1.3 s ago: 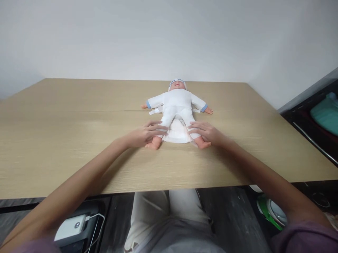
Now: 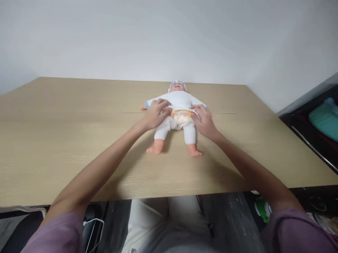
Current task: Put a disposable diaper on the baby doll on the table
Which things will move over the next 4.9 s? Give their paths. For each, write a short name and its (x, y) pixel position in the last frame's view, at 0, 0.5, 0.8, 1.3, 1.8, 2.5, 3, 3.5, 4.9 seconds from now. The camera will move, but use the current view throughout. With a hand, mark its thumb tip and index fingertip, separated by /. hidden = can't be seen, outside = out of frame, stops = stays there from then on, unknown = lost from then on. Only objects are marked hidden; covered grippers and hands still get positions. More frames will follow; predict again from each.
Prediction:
white disposable diaper: (180, 119) (180, 112) (178, 121) (179, 126) (179, 130) (178, 130) (179, 128) (177, 127) (179, 129)
right hand: (192, 113)/(188, 113) (187, 99)/(187, 103) (187, 108)/(186, 110) (199, 115)/(200, 113) (197, 125)/(202, 126) (191, 113)/(196, 119) (193, 128)/(187, 117) (184, 120)/(180, 117) (168, 112)/(166, 108)

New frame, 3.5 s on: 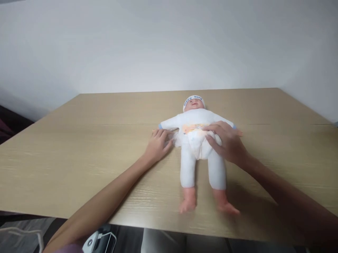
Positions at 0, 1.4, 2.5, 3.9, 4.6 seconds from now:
left hand: (172, 140)/(172, 135) (189, 123)/(187, 121) (201, 167)/(199, 168) (194, 155)/(190, 158) (193, 153)/(182, 147)
right hand: (206, 135)/(201, 131) (188, 125)/(184, 120) (204, 161)/(204, 159) (202, 162)/(204, 160) (209, 155)/(214, 151)

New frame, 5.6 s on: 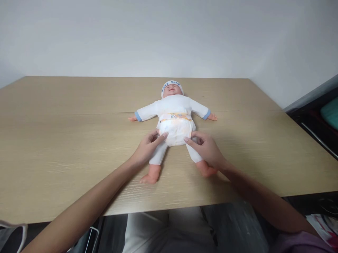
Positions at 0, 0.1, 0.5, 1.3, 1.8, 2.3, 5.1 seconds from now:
baby doll in white outfit: (175, 117) (175, 117) (175, 117) (177, 120) (185, 133) outside outside
white disposable diaper: (175, 129) (175, 129) (176, 129) (179, 132) (191, 145) outside outside
left hand: (168, 133)/(168, 137) (167, 133)/(167, 138) (165, 137)/(167, 137) (157, 115)/(152, 106) (158, 127)/(149, 121) outside outside
right hand: (185, 139)/(188, 142) (185, 139)/(188, 142) (190, 141)/(188, 139) (193, 113)/(195, 104) (204, 115)/(202, 108) outside/(194, 249) outside

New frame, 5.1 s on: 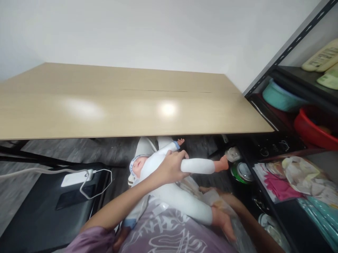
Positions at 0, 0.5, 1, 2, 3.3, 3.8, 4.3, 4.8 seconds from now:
baby doll in white outfit: (166, 179) (166, 187) (163, 188) (165, 191) (168, 126) (169, 105) (166, 91) (166, 89)
left hand: (190, 172)/(188, 162) (188, 188)/(191, 176) (187, 196)/(191, 183) (134, 191)/(120, 177) (142, 117)/(139, 112) (146, 102)/(142, 99) (148, 89)/(143, 85) (147, 88)/(144, 82)

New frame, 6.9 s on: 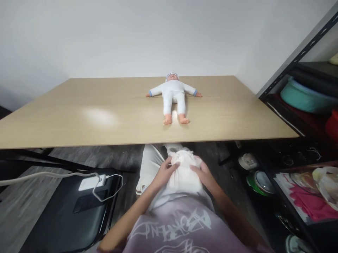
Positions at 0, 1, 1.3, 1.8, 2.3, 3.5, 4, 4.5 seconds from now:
baby doll in white outfit: (174, 93) (174, 93) (174, 93) (174, 93) (173, 91) (166, 85) (168, 83) (170, 91)
white disposable diaper: (184, 171) (178, 147) (179, 149) (176, 137) (175, 135) hidden (169, 109) (169, 109)
left hand: (181, 163)/(178, 165) (173, 154)/(175, 151) (174, 159)/(174, 157) (163, 117)/(166, 107) (174, 118)/(182, 119) (172, 80)/(177, 73) (173, 90)/(177, 83) (162, 107)/(166, 102)
right hand: (190, 164)/(189, 159) (187, 147)/(189, 136) (170, 141)/(169, 130) (174, 134)/(167, 129) (174, 136)/(167, 125) unknown

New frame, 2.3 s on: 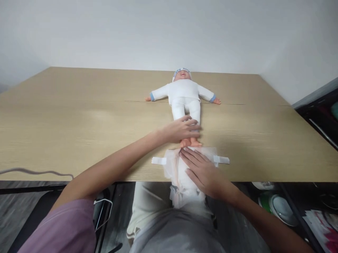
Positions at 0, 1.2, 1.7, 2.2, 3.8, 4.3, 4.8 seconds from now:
baby doll in white outfit: (185, 98) (177, 91) (180, 88) (181, 97) stops
white disposable diaper: (189, 172) hidden (179, 126) (179, 126) (184, 108) (181, 101) (183, 113)
left hand: (186, 138)/(198, 143) (194, 90)/(203, 78) (193, 106)/(200, 95) (170, 128)/(177, 119) (174, 99)/(173, 102) (175, 86)/(174, 91) unknown

